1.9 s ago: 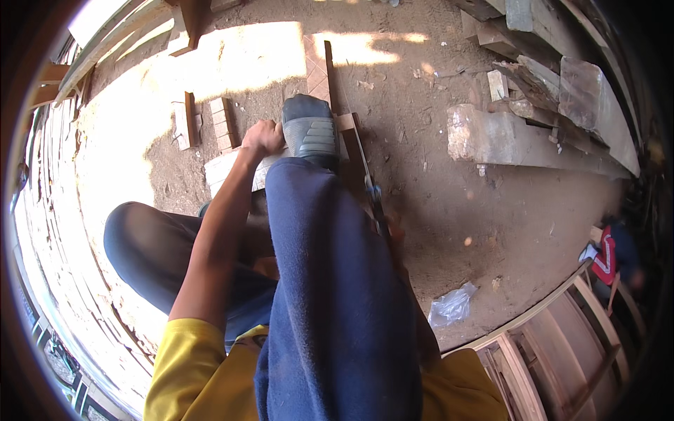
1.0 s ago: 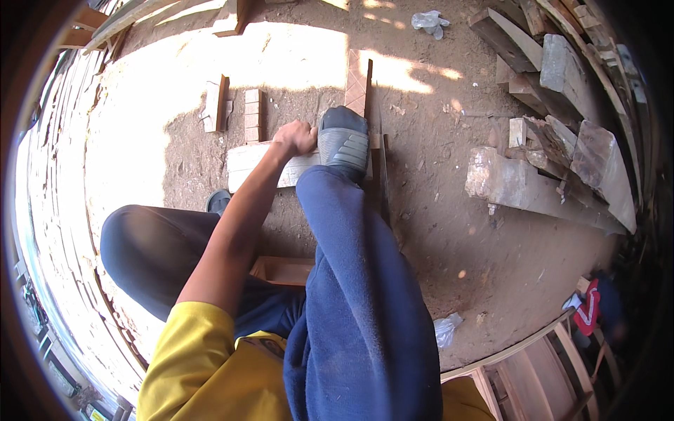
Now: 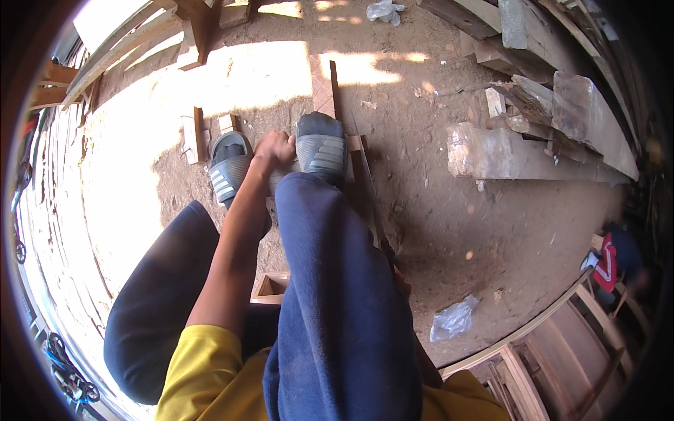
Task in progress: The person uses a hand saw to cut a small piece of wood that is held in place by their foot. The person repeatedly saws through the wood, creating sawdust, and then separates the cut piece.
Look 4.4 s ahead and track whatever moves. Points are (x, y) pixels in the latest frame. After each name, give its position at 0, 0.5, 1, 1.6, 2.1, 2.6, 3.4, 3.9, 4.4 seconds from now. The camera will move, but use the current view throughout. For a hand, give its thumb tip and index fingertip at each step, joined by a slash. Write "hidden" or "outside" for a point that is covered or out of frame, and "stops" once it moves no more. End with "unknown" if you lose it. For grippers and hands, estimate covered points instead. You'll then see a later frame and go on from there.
hand saw: (376, 216) (373, 175) (366, 169) (366, 201) (362, 171) (371, 198) (380, 177) (377, 178) (404, 195)
thin flat wooden strip: (295, 146) (296, 144) (290, 143) (275, 140) (281, 139) (290, 145) (299, 142) (301, 143) (286, 143)
left hand: (295, 137)/(284, 145) (292, 136)/(283, 145) (291, 145)/(282, 142) (274, 142)/(270, 138) (283, 142)/(278, 138) (291, 138)/(281, 141) (297, 132)/(287, 143) (295, 133)/(285, 146) (288, 130)/(279, 143)
right hand: (379, 270)/(384, 272) (375, 237)/(380, 242) (363, 234)/(365, 232) (371, 257)/(373, 251) (364, 226)/(366, 226) (379, 259)/(384, 268) (387, 236)/(388, 242) (396, 228)/(397, 234) (402, 249)/(404, 255)

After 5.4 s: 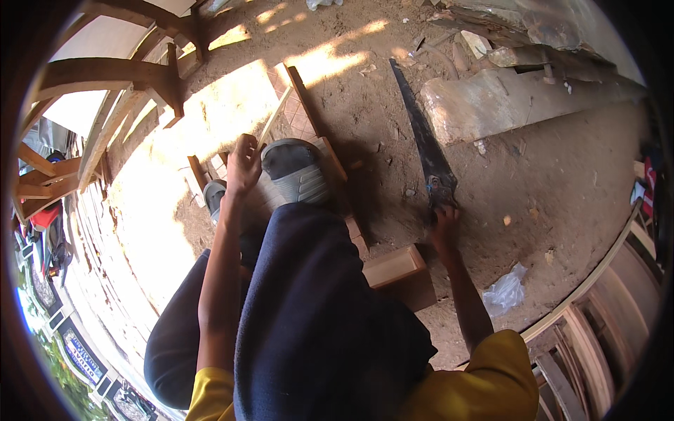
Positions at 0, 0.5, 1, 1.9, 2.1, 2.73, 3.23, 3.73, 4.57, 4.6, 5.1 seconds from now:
hand saw: (427, 147) (428, 153) (364, 133) (366, 142) (373, 150) (357, 140) (340, 145) (339, 168) (339, 168) (336, 168) (331, 159)
thin flat wooden strip: (268, 126) (235, 91) (167, 134) (228, 142) (278, 137) (294, 160) (298, 159) (297, 161) (298, 168) (297, 168) (299, 162)
left hand: (263, 147)/(254, 143) (245, 118)/(225, 102) (141, 139)/(192, 122) (233, 134)/(229, 132) (288, 144)/(278, 138) (305, 165)/(300, 146) (320, 148)/(311, 138) (320, 146)/(312, 141) (325, 153)/(303, 158) stops
right hand: (436, 223)/(437, 208) (430, 218)/(438, 211) (439, 223)/(445, 217) (456, 225)/(461, 221) (476, 232)/(482, 230) (453, 229)/(460, 230) (372, 208)/(384, 211) (360, 222)/(369, 221) (354, 224)/(366, 226) (354, 224)/(366, 227) (351, 218)/(357, 224)

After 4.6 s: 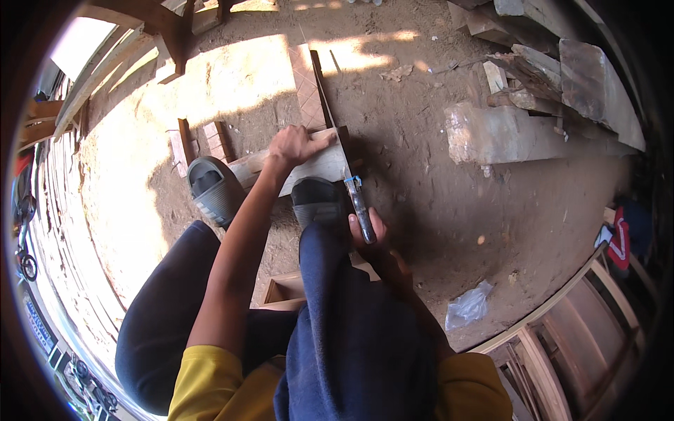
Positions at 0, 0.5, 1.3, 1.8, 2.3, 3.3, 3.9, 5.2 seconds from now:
hand saw: (344, 158) (346, 148) (346, 154) (347, 155) (347, 155) (351, 162) (355, 169) (348, 152)
right hand: (351, 217)/(362, 221) (354, 210)/(358, 217) (353, 211)/(355, 215) (355, 210)/(359, 218) (354, 210)/(358, 218) (356, 222)/(359, 226) (359, 229)/(365, 236) (354, 213)/(358, 220)

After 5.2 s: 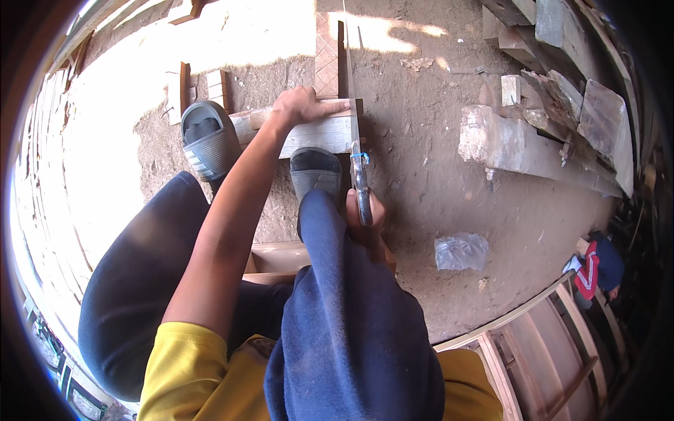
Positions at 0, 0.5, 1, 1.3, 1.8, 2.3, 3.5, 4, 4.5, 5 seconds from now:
hand saw: (355, 132) (359, 153) (361, 156) (360, 162) (361, 162) (357, 139) (364, 146) (365, 151) (364, 156) (370, 166)
left hand: (348, 110)/(309, 111) (349, 110)/(308, 111) (350, 111)/(310, 109) (348, 109)/(308, 108) (347, 110)/(308, 110) (345, 111)/(305, 111) (354, 109)/(330, 95) (351, 108)/(324, 101) (350, 109)/(320, 100) (349, 109)/(318, 97)
right hand: (351, 195)/(353, 203) (356, 214)/(359, 222) (358, 222)/(362, 228) (357, 217)/(361, 223) (361, 220)/(366, 226) (355, 209)/(360, 214) (367, 211)/(369, 218) (369, 212)/(372, 220) (368, 215)/(371, 222) (380, 225)/(382, 232)

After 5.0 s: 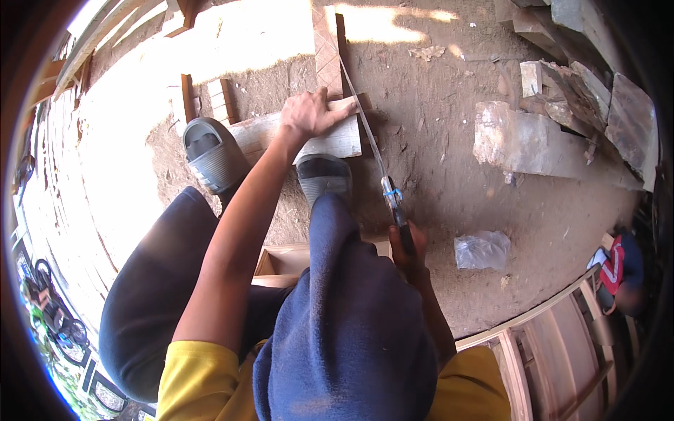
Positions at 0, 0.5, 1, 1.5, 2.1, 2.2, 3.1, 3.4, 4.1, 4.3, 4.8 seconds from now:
hand saw: (380, 166) (379, 156) (381, 162) (378, 182) (373, 158) (379, 175) (371, 148) (377, 159) (378, 164) (368, 130) (418, 121)
left hand: (355, 108)/(324, 95) (355, 103)/(326, 99) (356, 105)/(324, 100) (357, 109)/(325, 98) (354, 110)/(320, 101) (358, 108)/(326, 98) (355, 110)/(322, 97) (359, 107)/(327, 99) (357, 109)/(326, 101) (354, 107)/(324, 102) (354, 121)/(338, 92)
right hand: (391, 229)/(394, 235) (389, 219)/(390, 218) (393, 226)/(392, 219) (391, 237)/(390, 230) (375, 224)/(378, 219) (382, 235)/(382, 233) (379, 208)/(381, 211) (379, 221)/(385, 221) (382, 220)/(384, 223) (377, 194)/(380, 199) (417, 192)/(415, 190)

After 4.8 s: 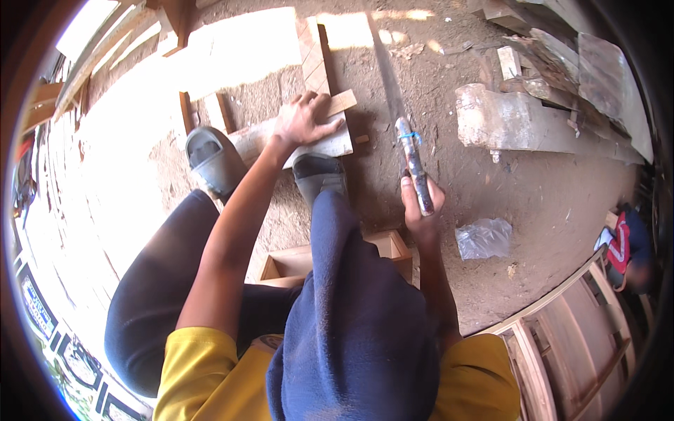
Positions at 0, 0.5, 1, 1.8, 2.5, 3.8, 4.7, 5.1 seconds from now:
hand saw: (399, 114) (356, 130) (355, 132) (371, 161) (358, 148) (373, 173) (374, 133) (408, 143)
left hand: (341, 123)/(324, 97) (339, 148)/(326, 98) (349, 163)/(323, 99) (344, 152)/(325, 97) (333, 125)/(324, 97) (335, 127)/(332, 112) (335, 129)/(337, 111) (333, 122)/(336, 102)
right hand: (407, 181)/(405, 179) (369, 190)/(372, 198) (367, 190)/(373, 198) (387, 212)/(394, 220) (374, 206)/(379, 214) (377, 236)/(382, 222) (379, 194)/(379, 201) (402, 210)/(400, 208)

